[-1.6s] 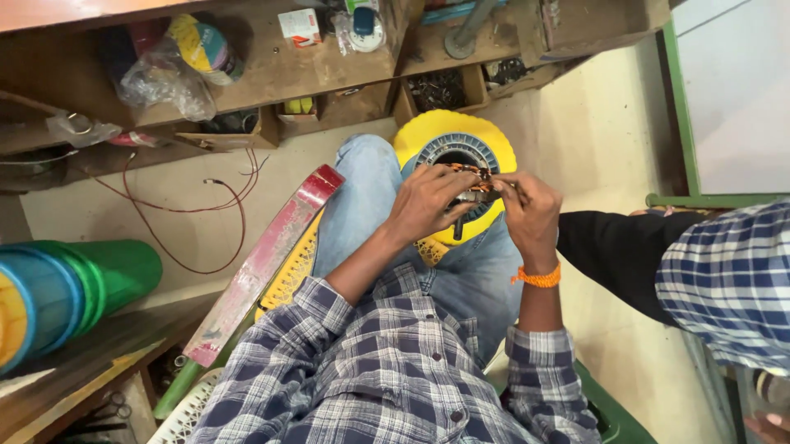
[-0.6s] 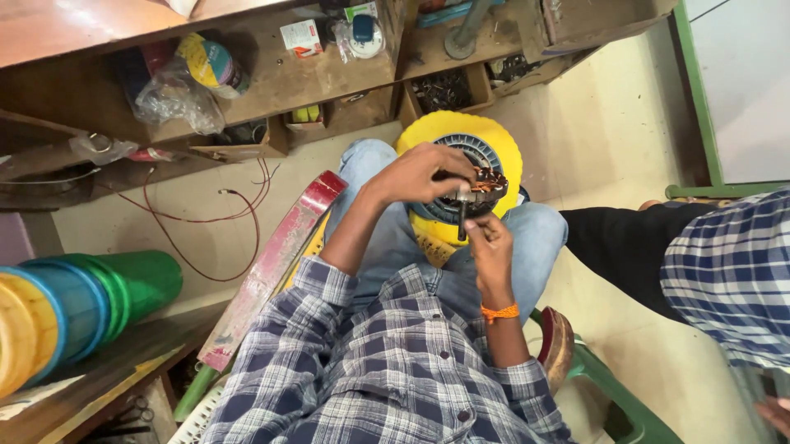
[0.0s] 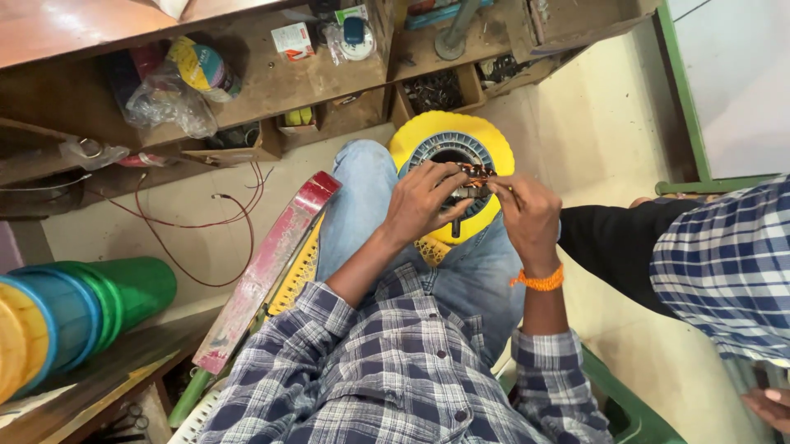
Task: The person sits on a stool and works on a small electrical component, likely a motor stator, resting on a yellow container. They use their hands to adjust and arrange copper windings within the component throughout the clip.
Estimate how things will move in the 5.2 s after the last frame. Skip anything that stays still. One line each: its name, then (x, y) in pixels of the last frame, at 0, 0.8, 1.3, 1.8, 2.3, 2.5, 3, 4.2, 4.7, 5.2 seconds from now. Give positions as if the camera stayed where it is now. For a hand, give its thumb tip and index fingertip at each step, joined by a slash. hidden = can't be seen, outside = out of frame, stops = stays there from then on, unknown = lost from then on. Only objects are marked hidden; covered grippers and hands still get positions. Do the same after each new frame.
left hand: (468, 201)/(464, 176) (454, 182)/(463, 174) (468, 208)/(473, 177) (474, 205)/(472, 167) (461, 180)/(470, 171) (453, 182)/(462, 172) (446, 183)/(453, 177) (457, 210)/(468, 181) (465, 212)/(470, 187) (471, 202)/(468, 172)
right hand: (494, 184)/(496, 180) (460, 204)/(467, 205) (486, 219)/(486, 217) (482, 168)/(485, 164) (476, 174)/(481, 172) (463, 199)/(468, 197) (452, 212)/(453, 215) (469, 222)/(469, 223) (490, 234)/(487, 229) (485, 175)/(485, 172)

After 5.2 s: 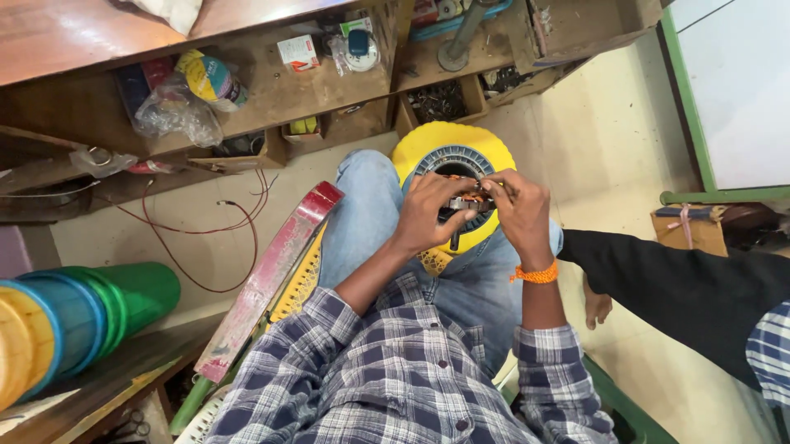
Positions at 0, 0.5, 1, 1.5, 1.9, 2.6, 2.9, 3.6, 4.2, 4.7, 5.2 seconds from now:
left hand: (474, 209)/(470, 180) (459, 191)/(470, 184) (464, 211)/(468, 190) (467, 216)/(468, 190) (478, 208)/(475, 190) (466, 220)/(468, 192) (465, 219)/(469, 191) (465, 194)/(470, 187) (451, 198)/(460, 190) (461, 219)/(455, 196) (471, 215)/(458, 192)
right hand: (487, 182)/(488, 180) (472, 201)/(480, 202) (475, 230)/(473, 228) (489, 192)/(494, 186) (493, 184)/(499, 180) (501, 196)/(501, 188) (494, 182)/(493, 175) (472, 199)/(478, 195) (454, 221)/(454, 223) (472, 229)/(469, 226) (502, 209)/(505, 203)

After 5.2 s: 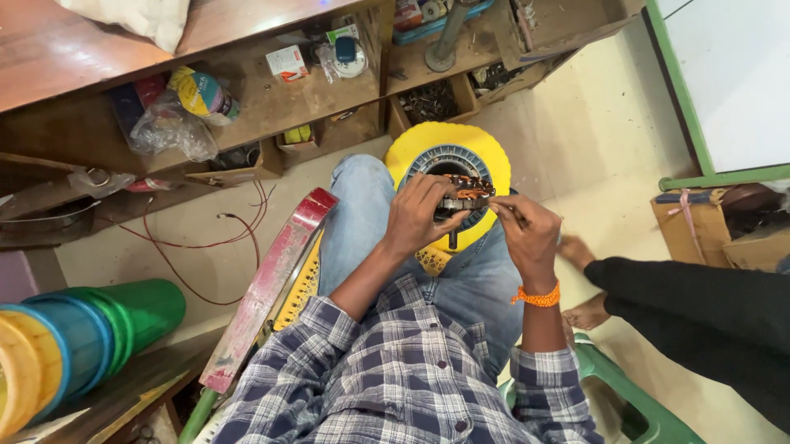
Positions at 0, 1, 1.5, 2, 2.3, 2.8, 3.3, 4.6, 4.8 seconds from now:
copper-wound motor stator with shaft: (460, 196) (452, 191) (444, 194) (443, 199) (447, 201) (452, 203) stops
left hand: (464, 212)/(449, 190) (595, 399)/(621, 387) (549, 432)/(573, 407) (454, 245)/(460, 214) (450, 186)/(444, 170) (461, 188)/(467, 185) (451, 196)/(458, 192) (469, 191)/(464, 182) (469, 190)/(468, 182)
right hand: (494, 204)/(497, 198) (475, 180)/(475, 175) (466, 183)/(470, 181) (453, 182)/(461, 180) (460, 182)/(467, 182) (471, 188)/(481, 189) (453, 226)/(456, 227) (473, 184)/(480, 179) (473, 184)/(481, 180)

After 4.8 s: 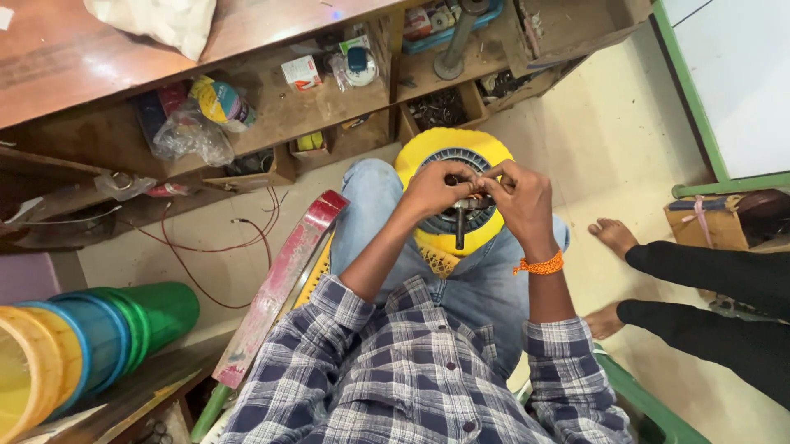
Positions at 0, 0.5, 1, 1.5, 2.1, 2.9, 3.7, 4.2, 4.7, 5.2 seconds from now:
left hand: (478, 188)/(477, 180) (463, 190)/(469, 184) (456, 192)/(469, 185) (456, 192)/(465, 186) (458, 208)/(466, 191) (471, 216)/(471, 193) (466, 217)/(462, 192) (464, 217)/(461, 195) (468, 216)/(465, 191) (473, 189)/(478, 183)
right hand: (482, 181)/(489, 177) (488, 207)/(494, 203) (460, 223)/(455, 222) (454, 227)/(450, 224) (480, 229)/(473, 229) (500, 247)/(497, 243) (490, 242)/(479, 238) (489, 240)/(486, 237) (487, 182)/(487, 178) (473, 186)/(482, 185)

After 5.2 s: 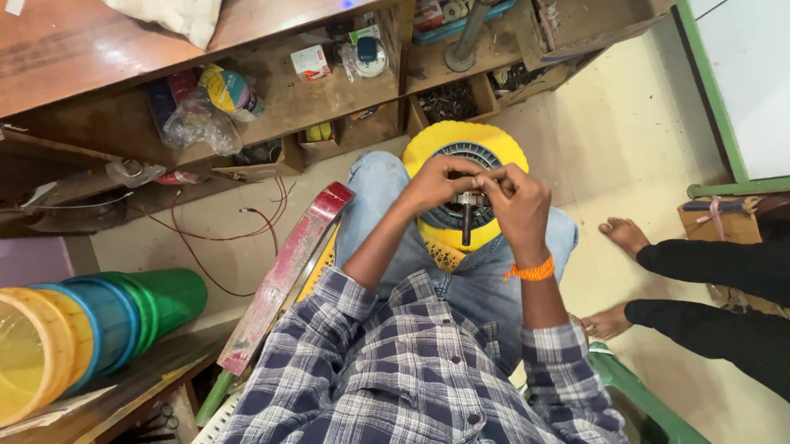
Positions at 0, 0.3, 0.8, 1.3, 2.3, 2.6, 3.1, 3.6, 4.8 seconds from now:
left hand: (481, 181)/(486, 175) (464, 187)/(472, 181) (484, 214)/(487, 185) (489, 209)/(484, 179) (473, 200)/(481, 184) (487, 210)/(487, 183) (494, 201)/(486, 174) (475, 186)/(483, 177) (492, 201)/(487, 179)
right hand: (481, 178)/(490, 177) (472, 213)/(475, 216) (518, 221)/(519, 218) (497, 172)/(497, 167) (488, 220)/(488, 224) (522, 212)/(525, 211) (496, 167)/(502, 167) (483, 194)/(489, 193) (494, 173)/(496, 168)

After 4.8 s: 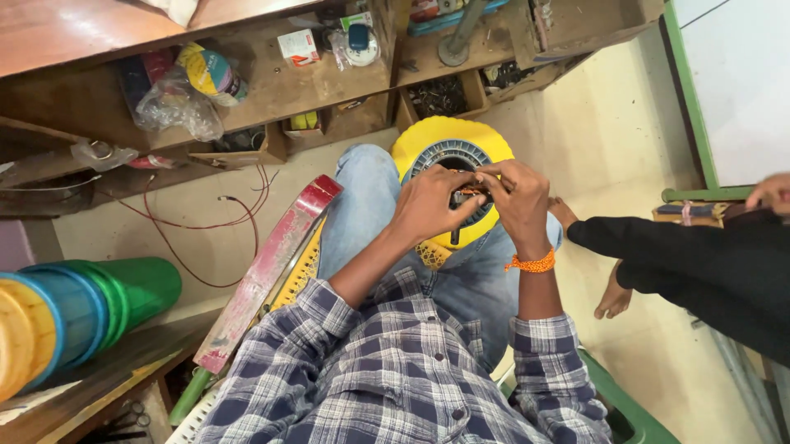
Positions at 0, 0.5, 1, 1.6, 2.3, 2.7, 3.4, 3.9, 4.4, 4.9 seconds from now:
left hand: (478, 201)/(474, 179) (459, 185)/(469, 178) (452, 184)/(470, 177) (457, 211)/(466, 183) (474, 209)/(467, 180) (474, 183)/(478, 174) (455, 191)/(464, 180) (468, 214)/(465, 189) (474, 187)/(474, 170) (454, 189)/(466, 179)
right hand: (481, 174)/(483, 168) (472, 204)/(477, 202) (452, 215)/(449, 214) (486, 224)/(483, 219) (481, 181)/(483, 177) (477, 171)/(487, 169) (474, 225)/(473, 224) (507, 207)/(511, 204) (476, 171)/(483, 168) (457, 217)/(460, 218)

